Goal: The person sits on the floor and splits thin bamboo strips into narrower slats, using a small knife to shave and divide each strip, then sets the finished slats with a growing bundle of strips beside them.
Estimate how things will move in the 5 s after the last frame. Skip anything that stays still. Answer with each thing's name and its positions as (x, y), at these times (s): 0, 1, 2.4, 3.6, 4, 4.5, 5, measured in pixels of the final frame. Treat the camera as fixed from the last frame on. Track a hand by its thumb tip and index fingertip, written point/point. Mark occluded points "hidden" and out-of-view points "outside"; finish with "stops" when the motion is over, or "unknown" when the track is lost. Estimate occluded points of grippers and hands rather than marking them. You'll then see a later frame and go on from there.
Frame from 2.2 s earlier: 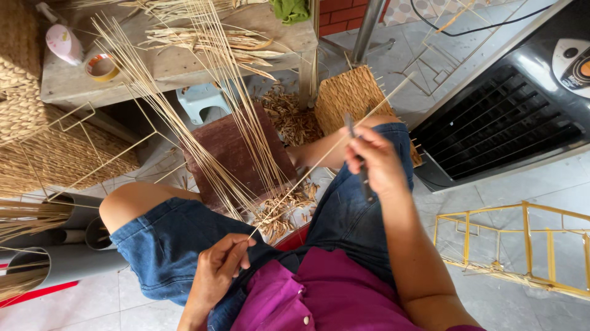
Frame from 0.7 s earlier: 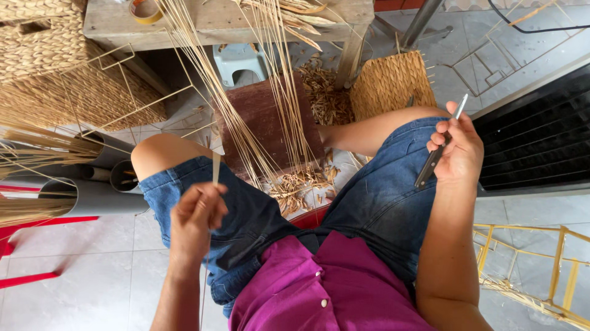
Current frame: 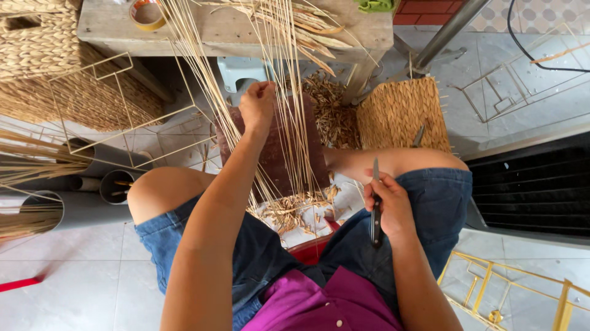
small black-handled knife: (376, 202) (375, 207) (370, 207) (329, 242) (366, 216) (375, 212) (367, 214)
thin bamboo strip: hidden (224, 129) (244, 169) (325, 214) (342, 196) (340, 204) (340, 204)
left hand: (271, 82)/(270, 82) (226, 123)/(218, 127) (249, 91)/(261, 96) (297, 239)/(299, 230) (290, 234)/(293, 229) (290, 239)/(293, 231) (293, 237)/(299, 232)
right hand: (375, 182)/(367, 174) (371, 188)/(359, 181) (364, 190)/(353, 179) (327, 235)/(314, 211) (366, 222)/(367, 185) (371, 217)/(373, 181) (366, 219)/(361, 190)

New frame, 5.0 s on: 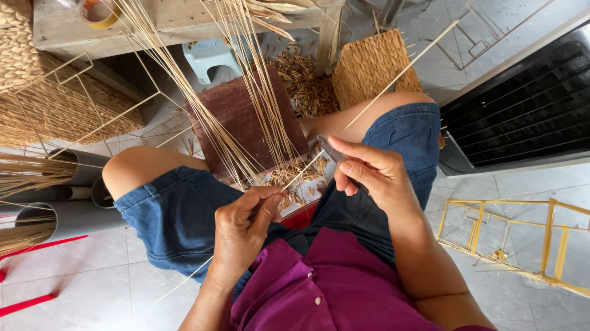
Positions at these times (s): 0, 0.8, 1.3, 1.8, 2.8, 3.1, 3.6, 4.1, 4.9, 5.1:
small black-handled knife: (343, 163) (308, 184) (373, 126) (259, 171) (275, 160) (289, 139) (348, 120) (293, 154) (299, 181) (329, 161)
thin bamboo strip: (315, 158) (304, 163) (294, 149) (255, 141) (252, 138) (259, 142) (236, 123) (275, 149) (301, 166) (288, 172)
left hand: (275, 197)/(281, 192) (272, 193)/(274, 186) (225, 188)/(228, 182) (217, 175)/(221, 170) (211, 174)/(215, 170) (214, 181)/(217, 178) (207, 175)/(210, 172) (232, 191)/(236, 186) (268, 200)/(270, 192) (259, 205)/(262, 197)
right hand: (343, 168)/(333, 141) (315, 183)/(299, 157) (375, 115)/(365, 99) (263, 171)/(249, 153) (279, 159)/(266, 143) (291, 142)/(281, 133) (344, 115)/(340, 94) (292, 152)/(281, 145) (301, 181)/(287, 168) (325, 154)/(312, 145)

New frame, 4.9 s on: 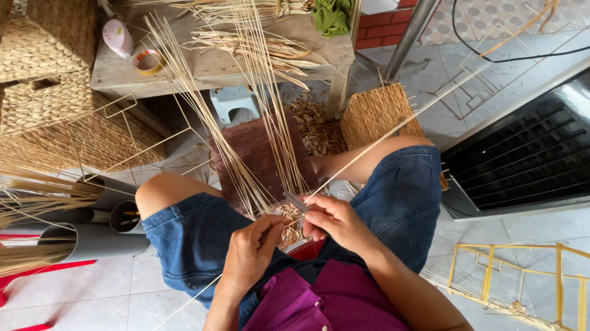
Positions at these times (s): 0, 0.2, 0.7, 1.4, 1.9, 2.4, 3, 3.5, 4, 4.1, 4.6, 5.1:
small black-handled knife: (309, 211) (339, 194) (399, 169) (383, 176) (343, 205) (333, 215) (340, 193) (310, 210) (363, 182) (386, 174) (340, 200) (361, 185)
thin bamboo strip: (312, 197) (300, 203) (274, 202) (285, 210) (268, 215) (248, 208) (109, 151) (311, 196) (294, 200) (281, 204) (267, 198) (283, 205)
left hand: (279, 227)/(282, 220) (271, 232)/(274, 225) (254, 226)/(257, 219) (261, 228)/(262, 224) (253, 223)/(253, 218) (281, 227)/(281, 217) (128, 175)/(147, 162) (281, 226)/(291, 221) (256, 229)/(264, 226) (241, 234)/(248, 230) (252, 218)/(259, 214) (251, 231)/(257, 228)
right hand: (311, 212)/(299, 199) (335, 187)/(323, 178) (396, 156)/(390, 141) (380, 161)/(371, 150) (330, 207)/(332, 193) (316, 212)/(324, 207) (337, 194)/(323, 182) (305, 211)/(295, 204) (359, 167)/(350, 157) (385, 156)/(377, 146) (331, 188)/(320, 168) (356, 170)/(345, 158)

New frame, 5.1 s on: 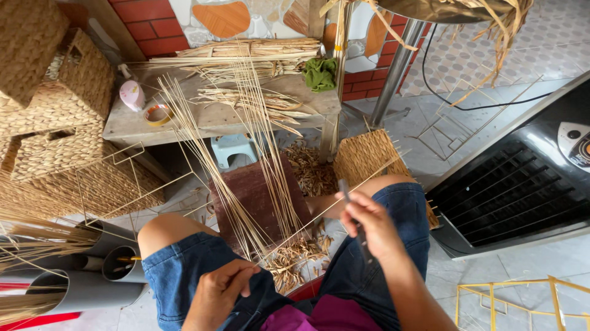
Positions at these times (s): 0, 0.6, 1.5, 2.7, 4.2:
small black-handled knife: (356, 222) (361, 219) (395, 207) (364, 219) (326, 243)
thin bamboo strip: (281, 244) (264, 237) (256, 248) (272, 241) (300, 244)
left hand: (249, 272)/(254, 269) (248, 262)/(255, 256) (240, 277)/(248, 273) (250, 274)/(257, 269) (281, 269)/(287, 266)
right hand: (350, 207)/(340, 197) (353, 213)/(343, 196) (389, 193)/(382, 179) (358, 210)/(348, 196) (320, 232)/(307, 226)

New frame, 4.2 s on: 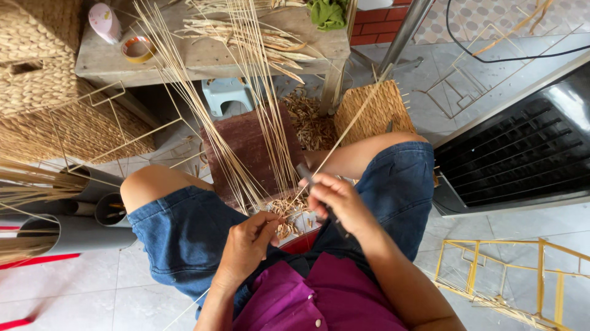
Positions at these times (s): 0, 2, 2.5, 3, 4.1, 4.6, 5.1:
small black-handled knife: (322, 200) (376, 186) (374, 186) (375, 176) (374, 188) (371, 188) (366, 190)
thin bamboo strip: hidden hidden hidden hidden (216, 149) (221, 125) (219, 117)
right hand: (316, 189)/(303, 182) (373, 170)/(365, 165) (370, 170)/(362, 165) (371, 171)/(364, 167) (369, 172)/(361, 168) (367, 172)/(359, 167) (363, 175)/(354, 168)

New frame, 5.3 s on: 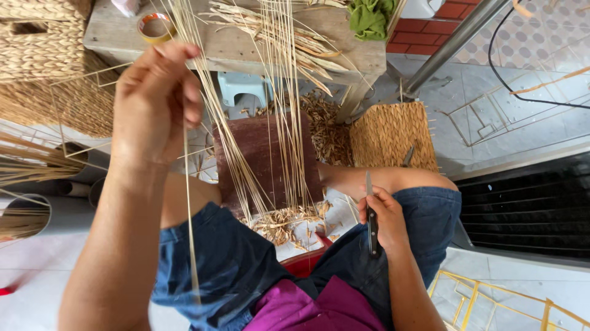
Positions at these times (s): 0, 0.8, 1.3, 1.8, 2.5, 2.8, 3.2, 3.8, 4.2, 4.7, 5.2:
small black-handled knife: (371, 213) (313, 242) (412, 200) (286, 250) (415, 208) (298, 248) (397, 209) (305, 248) (387, 217) (385, 210) (337, 232)
thin bamboo strip: (185, 138) (304, 217) (264, 237) (286, 228) (259, 231) (294, 230) (276, 249) (288, 242) (274, 252) (221, 199) (205, 224)
left hand: (182, 60)/(200, 63) (275, 251)/(280, 241) (225, 263)/(232, 256) (256, 258)/(263, 250) (230, 264)/(237, 257) (260, 260)/(266, 254) (236, 272)/(243, 266) (263, 265)/(268, 259) (241, 276)/(248, 268) (253, 268)/(262, 256) (195, 216)/(203, 184)
right hand: (370, 197)/(362, 188) (307, 231)/(298, 215) (421, 183)/(417, 166) (284, 248)/(270, 233) (422, 188)/(417, 168) (295, 246)/(282, 222) (399, 192)/(389, 178) (301, 246)/(286, 227) (386, 200)/(374, 183) (397, 197)/(392, 175) (338, 216)/(326, 200)

